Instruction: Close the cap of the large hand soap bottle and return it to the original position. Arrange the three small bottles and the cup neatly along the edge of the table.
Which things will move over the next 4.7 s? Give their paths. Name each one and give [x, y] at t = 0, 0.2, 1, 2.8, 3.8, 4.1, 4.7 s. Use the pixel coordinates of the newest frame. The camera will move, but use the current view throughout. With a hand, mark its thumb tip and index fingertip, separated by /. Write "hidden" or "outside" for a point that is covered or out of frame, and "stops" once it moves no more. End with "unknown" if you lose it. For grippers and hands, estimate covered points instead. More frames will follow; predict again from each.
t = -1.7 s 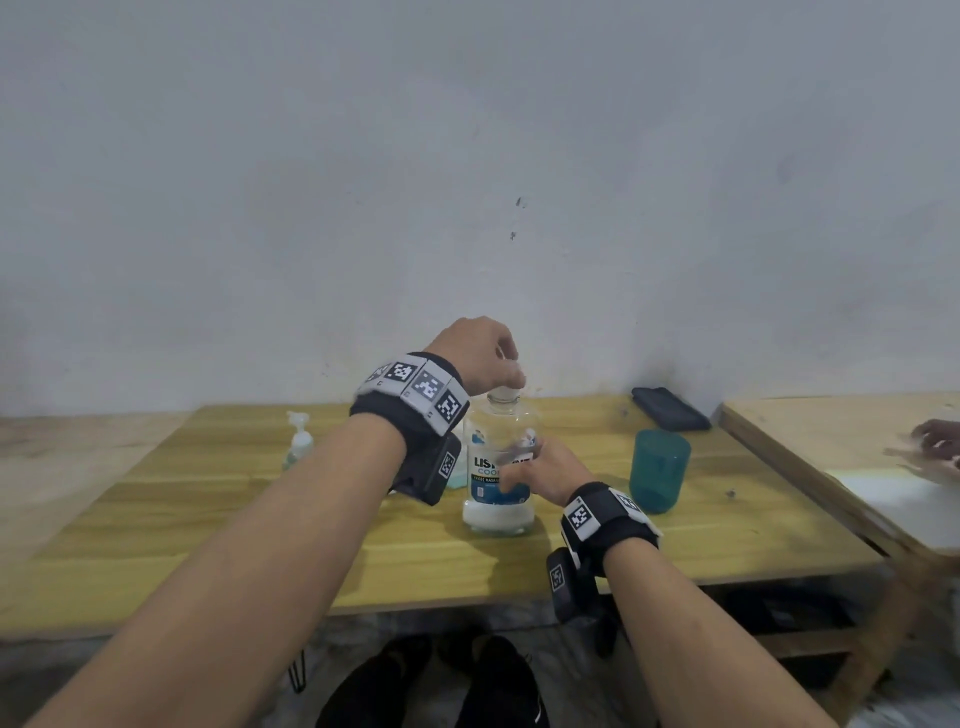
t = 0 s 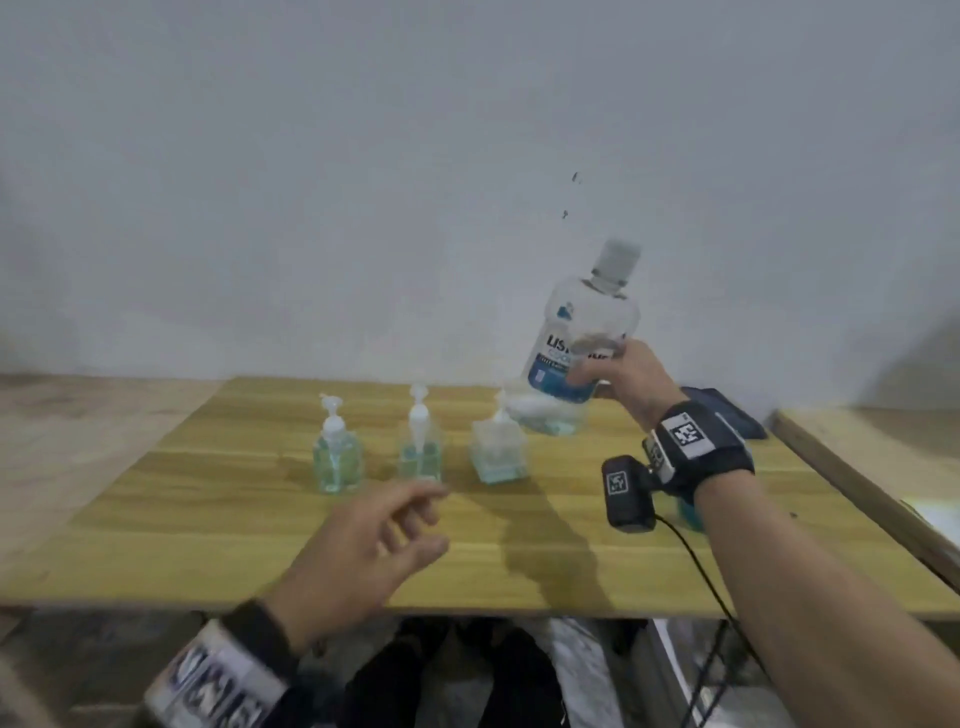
small square pump bottle: [498, 447] [498, 447] [498, 447] [498, 447] [554, 417] [589, 394] [607, 384]
teal plastic cup: [690, 513] [690, 513] hidden hidden [696, 382] [682, 373] [649, 379]

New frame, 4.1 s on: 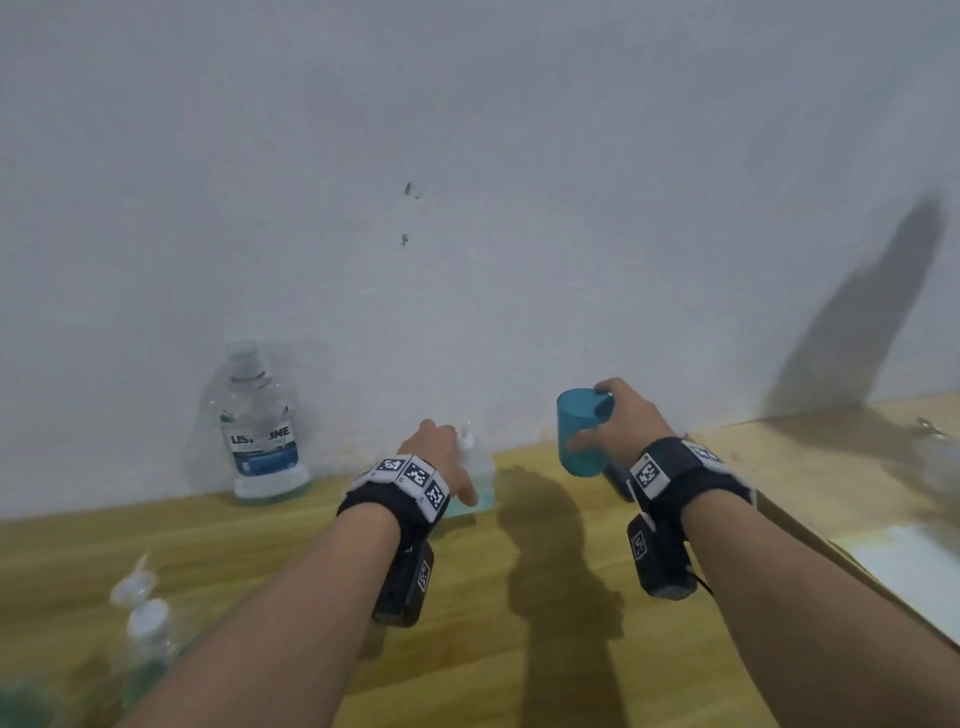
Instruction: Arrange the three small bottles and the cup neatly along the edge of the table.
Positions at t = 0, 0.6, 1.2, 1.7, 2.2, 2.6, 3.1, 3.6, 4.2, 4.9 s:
small rounded pump bottle: [18, 706] [18, 706] [18, 706] [18, 706] [18, 706] [18, 706] [34, 709] [314, 488] [391, 461] [397, 451]
small narrow pump bottle: [153, 656] [153, 656] [153, 656] [153, 656] [153, 656] [153, 656] [178, 667] [445, 445] stops
small square pump bottle: [471, 479] [499, 448] [502, 445] [482, 455] stops
teal plastic cup: [583, 431] [548, 433] [544, 428] [548, 420] stops
left hand: [476, 497]/[449, 441] [495, 464]/[481, 421] [494, 457]/[481, 415] [477, 445]/[460, 417] [207, 648]/[201, 624] outside outside/[8, 647] [314, 498]/[297, 460] [395, 459]/[386, 434] [393, 455]/[378, 411]
right hand: [570, 442]/[595, 392] [539, 442]/[562, 403] [536, 444]/[560, 394] [540, 468]/[577, 394] [322, 617]/[391, 481] [181, 695]/[255, 536] [176, 680]/[191, 622] [444, 449]/[449, 417] [447, 446]/[452, 425] [455, 443]/[453, 411]

